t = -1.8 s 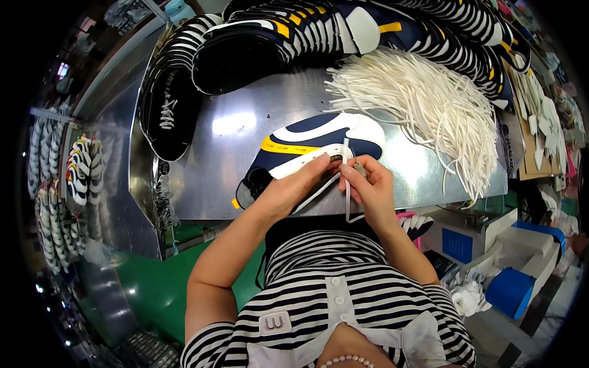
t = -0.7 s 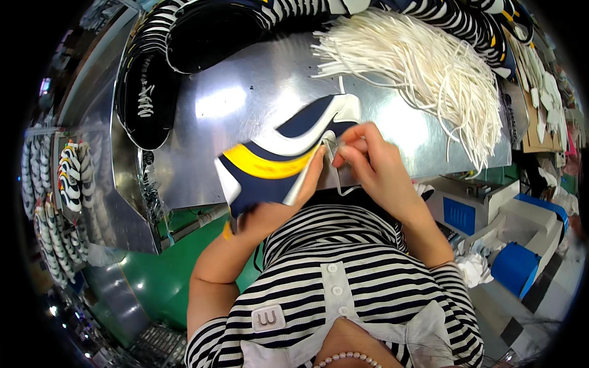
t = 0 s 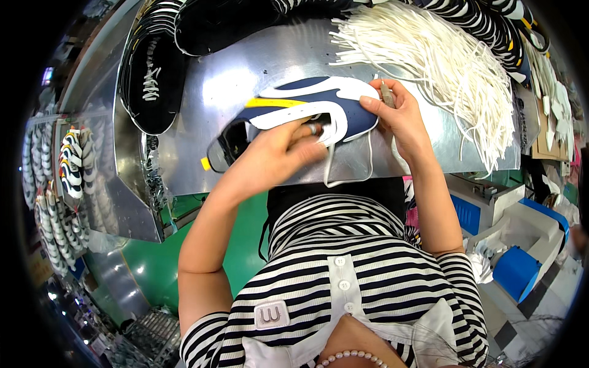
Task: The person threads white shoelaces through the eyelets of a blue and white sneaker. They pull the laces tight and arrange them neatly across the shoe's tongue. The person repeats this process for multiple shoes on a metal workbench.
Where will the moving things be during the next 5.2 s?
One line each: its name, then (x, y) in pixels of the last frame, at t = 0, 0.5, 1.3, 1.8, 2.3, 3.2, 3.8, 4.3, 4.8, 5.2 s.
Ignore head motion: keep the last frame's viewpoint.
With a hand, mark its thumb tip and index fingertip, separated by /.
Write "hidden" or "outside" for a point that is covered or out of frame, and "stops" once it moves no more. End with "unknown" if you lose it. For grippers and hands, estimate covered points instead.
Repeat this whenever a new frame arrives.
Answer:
navy and white sneaker upper: (294, 112) (306, 94) (310, 100) (317, 102) (322, 108) (323, 109) (321, 115) (304, 123) (315, 124) (340, 128)
white shoelace: (329, 170) (331, 119) (352, 142) (358, 121) (366, 122) (366, 116) (362, 136) (344, 173) (343, 161) (234, 128)
lacing hook tool: (387, 95) (351, 161) (371, 91) (374, 109) (371, 132) (368, 135) (373, 153) (397, 112) (395, 112) (430, 121)
left hand: (319, 142)/(314, 130) (300, 136)/(294, 120) (341, 128)/(329, 116) (348, 121)/(335, 119) (355, 120)/(332, 125) (351, 123)/(338, 122) (334, 142)/(341, 129) (334, 143)/(329, 151) (321, 129)/(322, 128) (130, 141)/(129, 140)
right hand: (360, 98)/(368, 85) (329, 167)/(331, 165) (354, 89)/(346, 100) (372, 109)/(370, 104) (375, 130)/(377, 133) (370, 139)/(375, 143) (374, 160)/(379, 151) (361, 122)/(383, 101) (366, 114)/(379, 106) (407, 122)/(412, 113)

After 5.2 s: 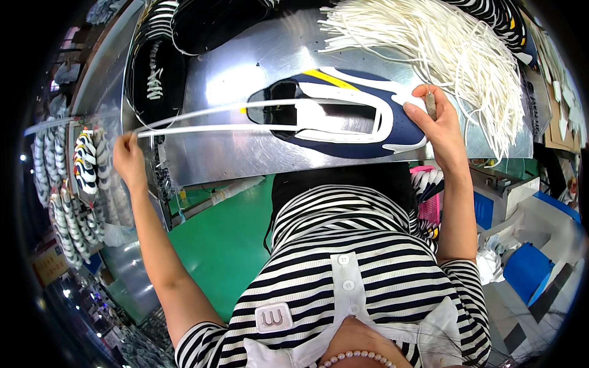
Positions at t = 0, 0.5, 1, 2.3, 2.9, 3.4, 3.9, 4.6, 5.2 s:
navy and white sneaker upper: (336, 113) (332, 97) (311, 113) (312, 114) (318, 123) (319, 119) (313, 116) (309, 117) (307, 120)
white shoelace: (239, 118) (356, 114) (352, 125) (352, 133) (340, 123) (341, 119) (334, 115) (332, 115) (324, 120)
lacing hook tool: (430, 103) (429, 97) (365, 101) (354, 88) (357, 80) (356, 131) (357, 133) (341, 145) (366, 126)
left hand: (139, 132)/(139, 131) (331, 92)/(329, 86) (327, 87)/(327, 114) (333, 119)/(329, 110) (262, 148)/(259, 130) (319, 139)/(303, 121) (323, 143)/(313, 128) (323, 143)/(309, 133) (329, 159)/(333, 144)
right hand: (405, 105)/(411, 96) (398, 92)/(400, 82) (344, 102)/(351, 86) (353, 92)/(352, 84) (351, 83)/(355, 77) (354, 136)/(356, 122) (342, 132)/(336, 117) (347, 149)/(353, 146) (330, 140)/(338, 140)

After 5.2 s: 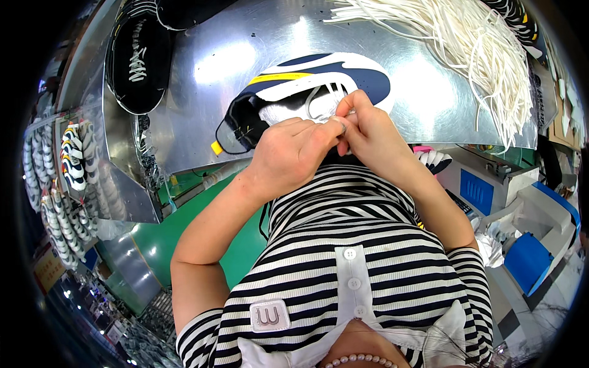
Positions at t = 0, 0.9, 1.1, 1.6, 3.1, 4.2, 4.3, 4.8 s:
navy and white sneaker upper: (308, 97) (317, 116) (315, 125) (305, 123) (303, 89) (298, 83) stops
white shoelace: (327, 97) (358, 124) (343, 135) (331, 135) (337, 88) (333, 76) stops
lacing hook tool: (379, 105) (466, 57) (362, 102) (359, 117) (359, 166) (362, 82) (359, 80) (360, 114)
left hand: (333, 141)/(340, 125) (328, 162)/(324, 146) (336, 162)/(309, 107) (321, 123)/(295, 100) (316, 114)/(309, 102) (324, 111)/(314, 87) (327, 111)/(311, 91) (332, 106)/(314, 96)
right hand: (334, 119)/(342, 119) (420, 52)/(413, 26) (334, 110)/(333, 101) (343, 119)/(347, 110) (364, 169)/(361, 162) (338, 79)/(342, 71) (335, 78)/(340, 72) (359, 119)/(364, 110)

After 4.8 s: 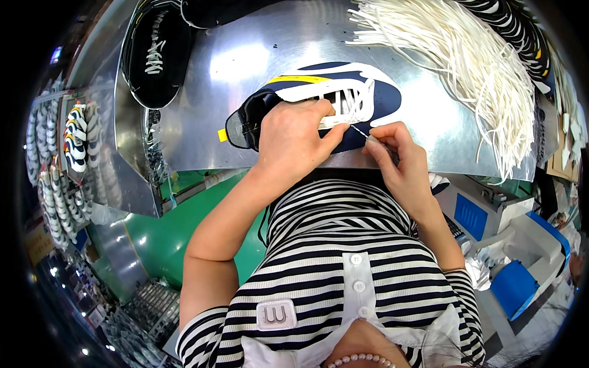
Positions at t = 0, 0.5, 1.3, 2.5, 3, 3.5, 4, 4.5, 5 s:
navy and white sneaker upper: (318, 103) (319, 114) (303, 132) (294, 137) (301, 139) (311, 133) (314, 126) (312, 131) (307, 130)
white shoelace: (350, 101) (351, 120) (336, 165) (329, 144) (319, 152) (337, 139) (326, 135) (337, 132) (328, 128)
lacing hook tool: (370, 138) (362, 135) (348, 130) (366, 138) (375, 123) (383, 110) (349, 198) (383, 162) (351, 172)
left hand: (345, 128)/(328, 116) (344, 149)/(335, 138) (328, 159)/(325, 157) (326, 127)/(308, 106) (311, 138)/(304, 113) (323, 145)/(313, 111) (317, 109)/(310, 90) (310, 156)/(298, 123) (318, 142)/(303, 93)
right hand: (368, 143)/(374, 135) (347, 130)/(355, 130) (336, 144)/(334, 127) (353, 136)/(357, 126) (324, 133)/(329, 114) (364, 110)/(365, 96) (333, 194)/(325, 188) (359, 162)/(357, 157) (324, 180)/(330, 182)

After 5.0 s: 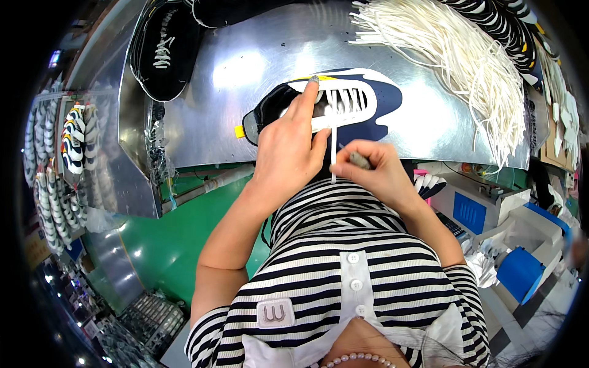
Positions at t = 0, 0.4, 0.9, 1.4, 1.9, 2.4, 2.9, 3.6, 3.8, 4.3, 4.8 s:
navy and white sneaker upper: (324, 109) (318, 105) (313, 100) (318, 109) (327, 128) (291, 130) (156, 72) (169, 70) stops
white shoelace: (337, 115) (339, 101) (333, 96) (335, 104) (355, 130) (325, 115) (157, 94) (165, 69) stops
lacing hook tool: (358, 160) (364, 117) (349, 135) (362, 117) (374, 100) (336, 88) (402, 69) (397, 61) (402, 59) (376, 86) (389, 117)
navy and white sneaker upper: hidden hidden hidden hidden hidden hidden hidden hidden hidden (252, 43) (236, 55)
white shoelace: hidden hidden hidden hidden hidden hidden hidden hidden hidden (399, 84) (372, 108)
nested stack of unlaced sneaker uppers: (235, 10) (235, 10) (235, 10) (235, 10) (235, 10) (235, 10) (235, 10) outside outside outside outside
left hand: (326, 132)/(312, 85) (326, 136)/(313, 111) (329, 126)/(319, 113) (331, 149)/(331, 127) (328, 167)/(319, 151) (246, 169)/(267, 144) (180, 52)/(172, 50) outside (310, 11)/outside (323, 26)/(294, 6) (296, 38)/(253, 22)
right hand: (333, 169)/(337, 171) (340, 117)/(341, 119) (350, 139)/(357, 136) (335, 129)/(341, 129) (363, 101)/(370, 92) (334, 95)/(328, 91) (386, 67)/(393, 56) (389, 56)/(394, 53) (392, 55)/(397, 51) (356, 85)/(357, 81) (362, 125)/(357, 111)

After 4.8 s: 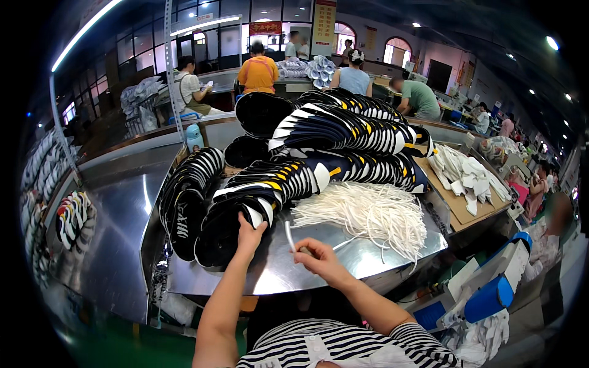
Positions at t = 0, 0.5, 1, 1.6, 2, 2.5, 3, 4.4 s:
lacing hook tool: (308, 251) hidden hidden (335, 247) (326, 263) (320, 263) hidden (360, 317)
navy and white sneaker upper: (228, 230) (292, 258) (293, 261) (299, 259) (293, 255) (289, 256) (287, 280) (269, 217)
white shoelace: (299, 248) (416, 245) (323, 275) (325, 246) (316, 264) (312, 270) hidden (308, 265)
left hand: (263, 225)/(239, 211) (256, 255)/(265, 245) (280, 269)/(277, 258) (315, 245)/(327, 260) (306, 253)/(311, 256) (305, 258)/(307, 257) (314, 276)/(312, 264) (271, 238)/(266, 230)
right hand: (296, 257)/(293, 252) (415, 234)/(413, 230) (318, 248)/(316, 247) (325, 246)/(324, 246) (315, 263)/(315, 265) (317, 264)/(317, 261) (317, 262)/(318, 260) (357, 321)/(359, 319)

